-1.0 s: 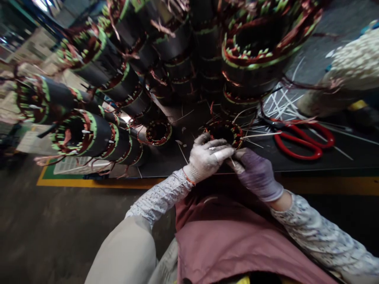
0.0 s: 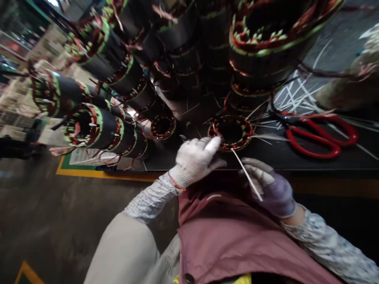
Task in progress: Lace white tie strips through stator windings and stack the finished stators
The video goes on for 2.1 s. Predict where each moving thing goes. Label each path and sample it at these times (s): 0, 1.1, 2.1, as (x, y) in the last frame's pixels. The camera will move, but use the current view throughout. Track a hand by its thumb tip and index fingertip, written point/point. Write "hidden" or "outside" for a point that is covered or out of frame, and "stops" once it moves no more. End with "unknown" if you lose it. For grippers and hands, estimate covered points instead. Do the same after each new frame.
red-handled scissors: (313, 133) (313, 133) (301, 182)
copper-wound stator: (231, 133) (225, 138) (224, 141)
left hand: (221, 157)/(216, 140) (221, 157)/(226, 147) (214, 154)/(221, 148)

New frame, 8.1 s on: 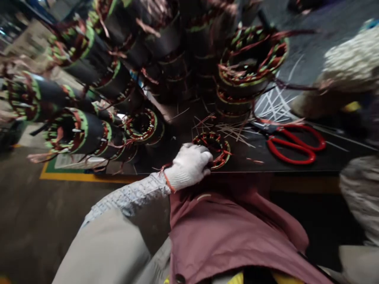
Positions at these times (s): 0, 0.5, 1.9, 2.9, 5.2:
copper-wound stator: (211, 151) (215, 144) (214, 142) (212, 143) (223, 143)
white tie strip: hidden (236, 166) (227, 177) (222, 161) (279, 149)
left hand: (208, 171)/(209, 162) (211, 165)/(216, 154) (215, 162)/(221, 146) (219, 157)/(225, 156) (219, 161)/(227, 148)

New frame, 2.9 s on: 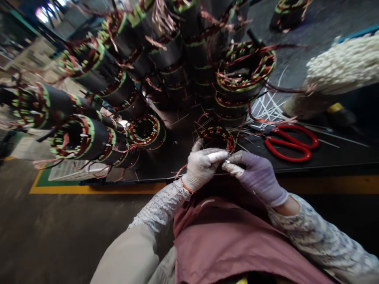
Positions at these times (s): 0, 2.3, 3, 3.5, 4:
copper-wound stator: (216, 144) (226, 144) (228, 144) (228, 144) (225, 142)
white tie strip: (227, 161) (282, 144) stops
white tie strip: hidden (248, 162) (237, 162) (238, 165) (240, 160)
left hand: (224, 157)/(229, 156) (223, 161)/(231, 149) (231, 155)/(232, 138) (234, 156)/(239, 155) (234, 159)/(240, 156)
right hand: (224, 164)/(225, 165) (265, 202)/(256, 193) (240, 167)/(241, 160) (234, 164)/(236, 167) (234, 159)/(239, 156)

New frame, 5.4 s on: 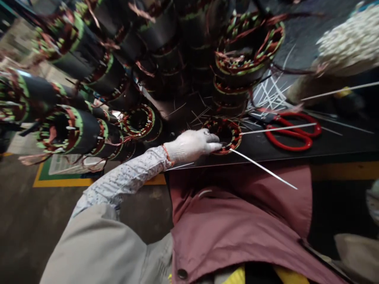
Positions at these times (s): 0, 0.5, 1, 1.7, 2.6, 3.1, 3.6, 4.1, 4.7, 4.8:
copper-wound stator: (223, 135) (227, 129) (231, 129) stops
white tie strip: hidden (243, 162) (238, 162) (237, 161) (239, 160) (230, 142) (228, 132) (239, 147) (235, 153) (236, 151)
left hand: (210, 149)/(222, 147) (221, 148)/(227, 139) (222, 149)/(235, 135) (226, 149)/(239, 130) (228, 149)/(239, 128) (226, 145)/(229, 121) (227, 143)/(226, 116) (231, 142)/(236, 129) (231, 146)/(239, 143) (232, 144)/(238, 139)

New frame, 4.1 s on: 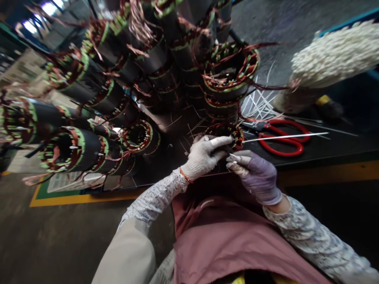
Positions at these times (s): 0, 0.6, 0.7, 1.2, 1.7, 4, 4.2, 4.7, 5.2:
red-handled scissors: (278, 135) (278, 135) (278, 135) (278, 135) (278, 135) (290, 166) (259, 184) (267, 177) hidden
copper-wound stator: (225, 139) (223, 141) (224, 140) (228, 142) (229, 141) (210, 154) (210, 149) (212, 149) (209, 146)
white tie strip: (233, 156) (231, 162) (231, 160) (236, 170) (224, 146) (232, 179) (232, 179) hidden hidden
left hand: (225, 151)/(229, 139) (226, 155)/(234, 152) (227, 153)/(232, 148) (225, 157)/(231, 136) (222, 157)/(222, 128) (217, 171)/(214, 160) (218, 167)/(217, 156) (217, 166)/(216, 156) (211, 165)/(210, 157)
right hand: (229, 163)/(229, 162) (226, 161)/(228, 165) (228, 161)/(228, 162) (245, 196)/(233, 191) (231, 176)/(221, 173) (274, 160)/(276, 151) (259, 182)/(252, 165) (259, 170)/(252, 156) unknown

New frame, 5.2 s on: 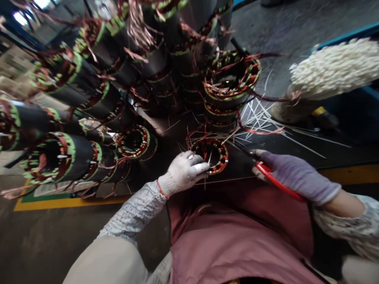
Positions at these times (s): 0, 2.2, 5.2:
red-handled scissors: hidden (263, 148) (270, 152)
copper-wound stator: (209, 156) (122, 138) (122, 138)
copper-wound stator: (232, 80) (232, 80) (210, 146)
left hand: (209, 175)/(209, 166) (213, 123)/(227, 89) (207, 169)/(211, 152)

